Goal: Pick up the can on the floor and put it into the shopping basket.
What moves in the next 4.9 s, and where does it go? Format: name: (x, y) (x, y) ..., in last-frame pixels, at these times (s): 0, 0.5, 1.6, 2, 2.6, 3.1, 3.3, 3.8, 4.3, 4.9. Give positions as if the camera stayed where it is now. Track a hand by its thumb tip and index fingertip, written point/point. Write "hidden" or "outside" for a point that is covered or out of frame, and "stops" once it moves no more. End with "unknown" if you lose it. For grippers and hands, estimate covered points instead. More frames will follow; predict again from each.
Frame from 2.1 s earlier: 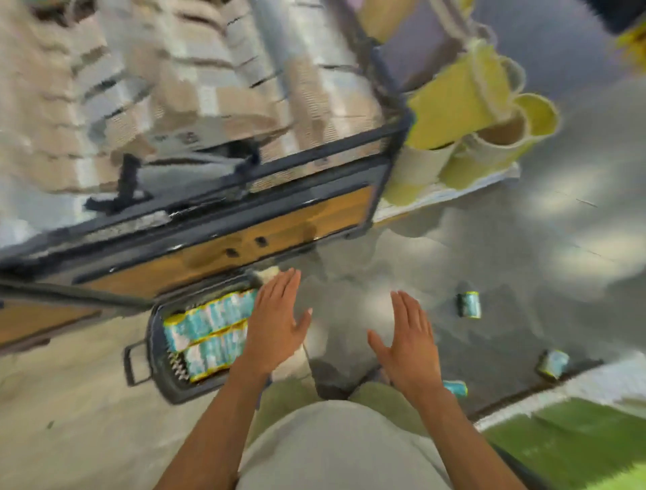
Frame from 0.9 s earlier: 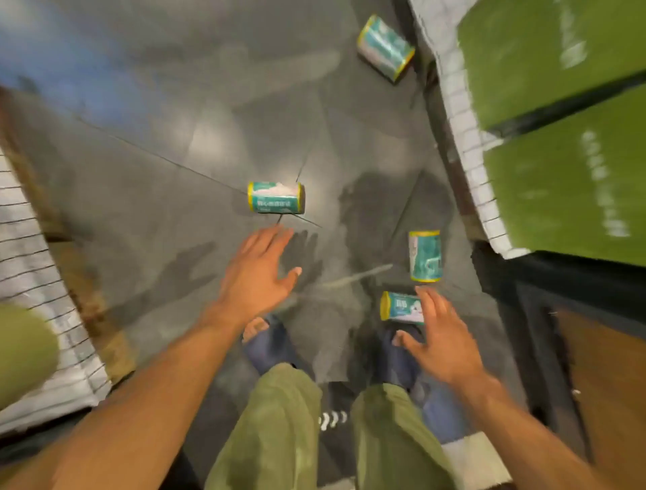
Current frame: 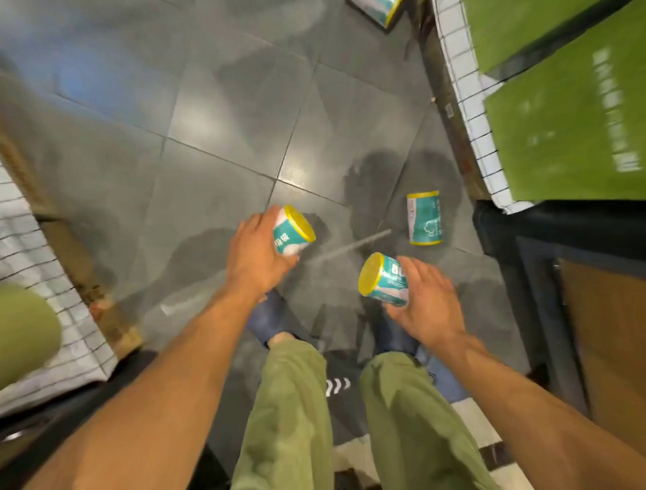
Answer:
teal can with yellow ends: (283, 232) outside outside outside outside outside stops
teal can with yellow ends: (391, 281) (393, 440) outside outside outside outside stops
left hand: (299, 261)/(282, 218) outside outside outside outside outside outside unknown
right hand: (389, 311)/(401, 266) outside/(392, 402) outside outside outside outside outside unknown

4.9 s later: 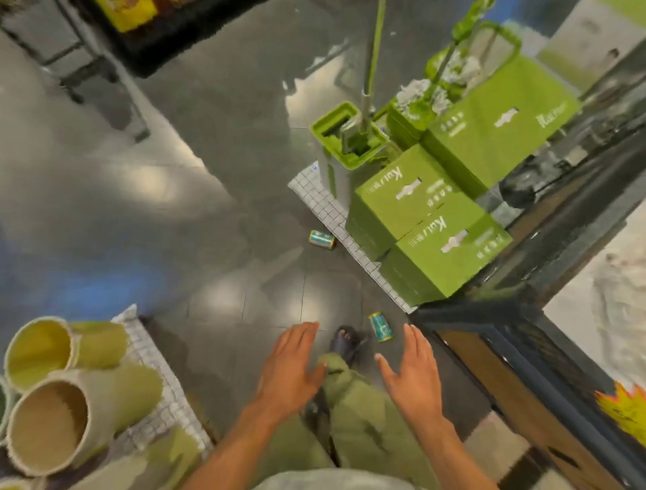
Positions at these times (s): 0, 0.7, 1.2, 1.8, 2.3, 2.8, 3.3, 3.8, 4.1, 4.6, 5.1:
teal can with yellow ends: (322, 239) (322, 239) (323, 237) (319, 258) (327, 296) (386, 379) outside outside outside outside outside
teal can with yellow ends: (381, 326) (381, 326) (378, 324) (370, 324) (358, 348) (383, 479) outside outside outside outside outside
left hand: (326, 353)/(317, 316) (325, 258)/(325, 244) (323, 251)/(325, 238) (318, 268)/(324, 254) (337, 300)/(340, 290) (416, 427)/(421, 406) outside outside outside outside outside
right hand: (378, 354)/(407, 324) (372, 305)/(392, 306) (363, 323)/(382, 320) (357, 322)/(371, 319) (358, 335)/(365, 348) (406, 489)/outside outside outside outside outside outside

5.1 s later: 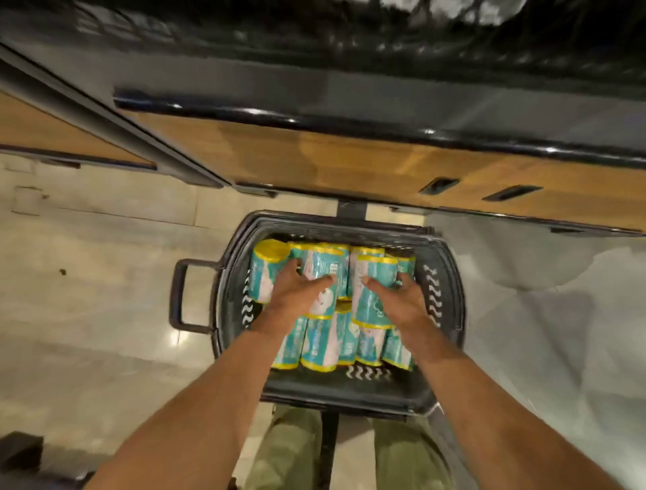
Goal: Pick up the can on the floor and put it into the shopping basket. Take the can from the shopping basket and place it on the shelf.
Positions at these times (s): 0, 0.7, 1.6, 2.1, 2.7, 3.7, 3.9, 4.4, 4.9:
teal can with yellow ends: (322, 282) (328, 273) outside stops
teal can with yellow ends: (374, 291) (363, 275) outside stops
black plastic shopping basket: (338, 313) (338, 313) (339, 304) (341, 307) (327, 372) hidden hidden outside outside
left hand: (339, 276)/(308, 266) (333, 280)/(316, 267) (239, 290)/(230, 286) (248, 298)/(236, 295) (156, 373)/(149, 363) unknown
right hand: (360, 273)/(380, 277) (362, 278)/(374, 266) (446, 313)/(463, 311) (445, 327)/(450, 321) (493, 402)/(496, 388) unknown

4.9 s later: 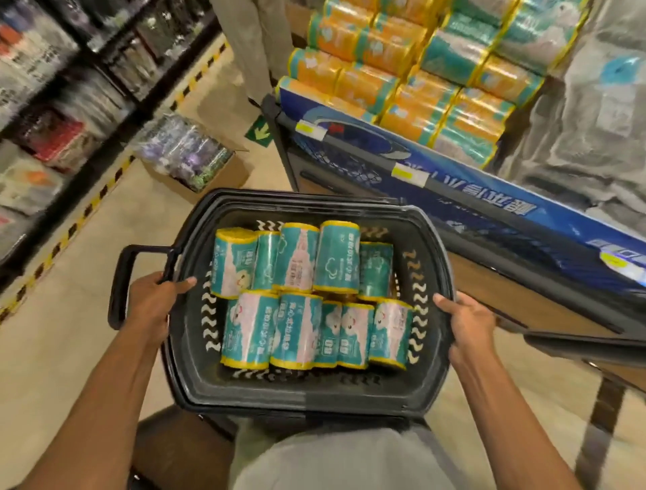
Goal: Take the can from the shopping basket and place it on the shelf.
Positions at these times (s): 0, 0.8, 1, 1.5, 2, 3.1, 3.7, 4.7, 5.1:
teal can with yellow ends: (338, 257) (338, 257) (338, 257) (338, 257) (338, 257) (344, 270) (368, 251) (498, 76) (499, 89)
teal can with yellow ends: (234, 263) (234, 263) (234, 263) (234, 263) (299, 206) (301, 204) (276, 158) outside (470, 38)
black plastic shopping basket: (308, 303) (312, 273) (317, 271) stops
left hand: (197, 279)/(190, 276) (259, 228)/(256, 226) (272, 230)/(269, 229) (278, 237)/(274, 236) (292, 240)/(293, 234) (300, 242)/(296, 224) (307, 221)/(299, 191) (428, 73)/(428, 35) (435, 98)/(456, 62)
right hand: (431, 302)/(433, 297) (374, 298)/(379, 297) (370, 295)/(372, 298) (367, 296)/(371, 296) (335, 263)/(347, 266) (335, 265)/(347, 271) (354, 254)/(377, 248) (483, 105)/(521, 65) (493, 118)/(510, 80)

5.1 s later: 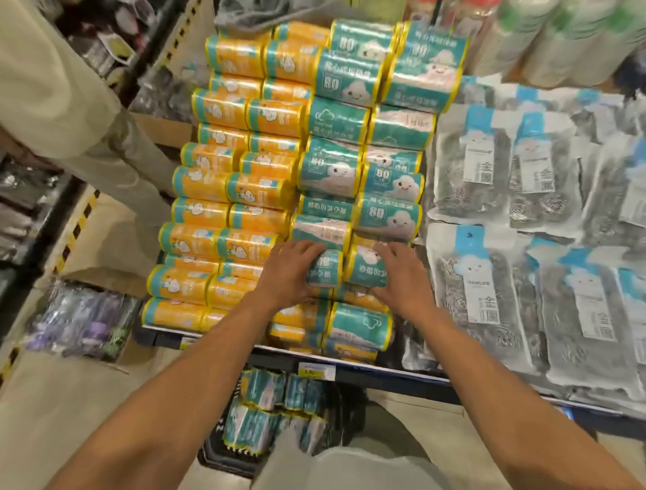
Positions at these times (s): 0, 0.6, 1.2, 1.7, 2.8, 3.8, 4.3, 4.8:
teal can with yellow ends: (239, 425) (239, 425) (239, 425) (239, 425) (224, 460) (226, 431) (303, 314) (305, 305)
teal can with yellow ends: (260, 431) (260, 431) (260, 431) (260, 431) (267, 473) (340, 443) (364, 316) (365, 305)
left hand: (313, 293)/(321, 250) (315, 295)/(306, 253) (179, 467)/(166, 428) (222, 450)/(212, 432) (224, 480)/(217, 458) (227, 470)/(215, 420) (291, 335)/(300, 291) (291, 328)/(297, 286)
right hand: (376, 294)/(379, 252) (366, 297)/(386, 254) (259, 479)/(289, 427) (261, 457)/(283, 428) (258, 474)/(272, 469) (325, 473)/(354, 419) (363, 335)/(373, 291) (364, 330)/(372, 289)

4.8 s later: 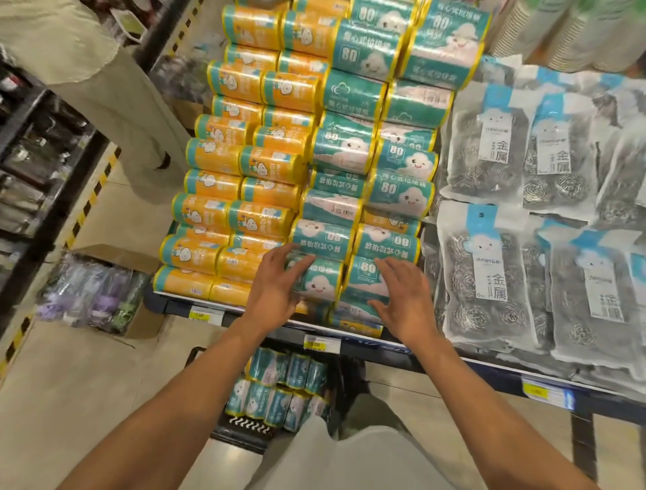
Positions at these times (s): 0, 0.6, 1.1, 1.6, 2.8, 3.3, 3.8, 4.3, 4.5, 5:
teal can with yellow ends: (274, 368) (274, 368) (274, 368) (274, 368) (249, 394) (212, 425) (285, 325) (311, 313) (311, 309) (305, 307)
teal can with yellow ends: (297, 371) (297, 371) (297, 371) (297, 371) (290, 384) (283, 438) (358, 334) (367, 318) stops
left hand: (299, 300)/(307, 258) (290, 307)/(283, 268) (215, 410)/(210, 377) (261, 385)/(250, 370) (254, 397)/(245, 382) (213, 452)/(205, 407) (275, 352)/(279, 304) (294, 330)/(311, 293) (294, 326)/(309, 291) (302, 330)/(308, 291)
right hand: (371, 304)/(381, 264) (363, 308)/(386, 271) (282, 433)/(306, 401) (281, 387)/(300, 380) (279, 386)/(301, 373) (270, 457)/(299, 418) (357, 364)/(370, 322) (365, 346)/(366, 301) (362, 342)/(363, 299) (354, 340)/(359, 297)

